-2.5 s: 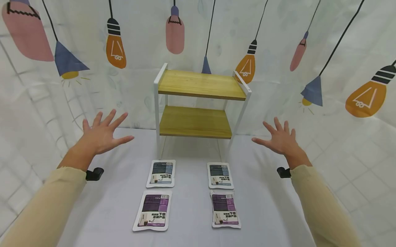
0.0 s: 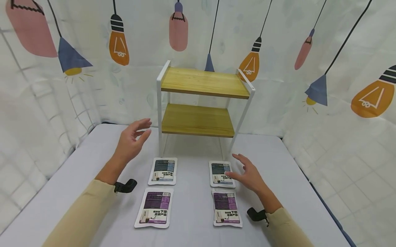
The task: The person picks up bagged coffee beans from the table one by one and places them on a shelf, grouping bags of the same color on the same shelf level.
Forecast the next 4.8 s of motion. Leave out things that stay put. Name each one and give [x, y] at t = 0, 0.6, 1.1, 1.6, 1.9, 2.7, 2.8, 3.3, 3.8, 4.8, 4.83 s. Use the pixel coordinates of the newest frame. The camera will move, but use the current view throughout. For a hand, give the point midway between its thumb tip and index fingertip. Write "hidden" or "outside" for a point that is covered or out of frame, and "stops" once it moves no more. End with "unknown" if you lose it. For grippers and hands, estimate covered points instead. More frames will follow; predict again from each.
left hand: [143, 126] [146, 117] [152, 114] stops
right hand: [224, 165] [221, 167] [219, 170] [219, 172] [219, 174] stops

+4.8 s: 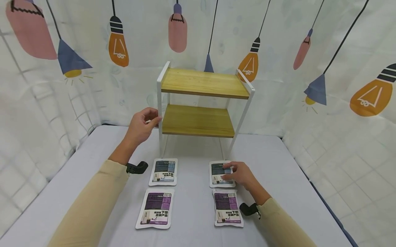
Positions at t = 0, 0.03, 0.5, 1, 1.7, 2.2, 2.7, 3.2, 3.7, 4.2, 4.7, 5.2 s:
white and blue coffee bean bag: [222, 174] [222, 174] [222, 174] [222, 174] [222, 173] [223, 172] [223, 172] [221, 168] [220, 162] [222, 155] [225, 144] [228, 132]
right hand: [217, 175] [217, 175] [217, 175] [217, 175] [217, 173] [219, 172] [220, 170] [218, 167] [218, 161] [221, 153] [225, 141] [227, 129]

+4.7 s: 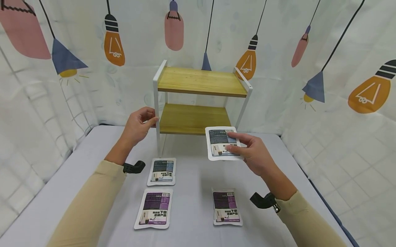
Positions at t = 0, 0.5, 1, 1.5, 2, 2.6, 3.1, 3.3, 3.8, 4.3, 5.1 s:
white and blue coffee bean bag: [223, 143] [226, 131] [227, 121] [228, 109] [227, 102] [227, 96] [226, 94] stops
right hand: [223, 140] [225, 128] [226, 117] [228, 105] [226, 97] [227, 91] stops

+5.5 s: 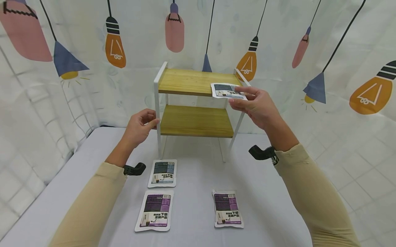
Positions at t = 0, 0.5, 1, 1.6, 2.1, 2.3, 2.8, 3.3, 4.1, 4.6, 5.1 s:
right hand: [226, 92] [227, 91] [229, 89] [228, 90] [228, 89] [227, 89] [226, 88] [226, 87] [222, 97] [213, 116] [203, 132]

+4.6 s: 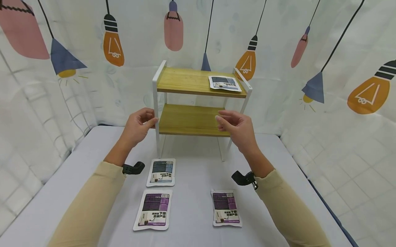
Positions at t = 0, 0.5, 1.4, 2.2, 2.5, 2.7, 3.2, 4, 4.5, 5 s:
right hand: [211, 115] [202, 132] [179, 152] [168, 162] [165, 164] [164, 165] [160, 167] [157, 168] stops

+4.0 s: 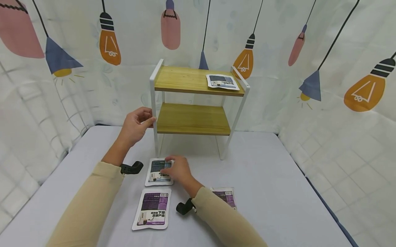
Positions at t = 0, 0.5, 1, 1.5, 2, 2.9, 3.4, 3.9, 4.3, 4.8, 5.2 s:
white and blue coffee bean bag: [160, 172] [160, 172] [160, 172] [160, 172] [162, 171] [165, 171] [165, 172] [166, 174] stops
right hand: [155, 167] [154, 168] [153, 169] [154, 169] [154, 169] [158, 169] [159, 172] [160, 174] stops

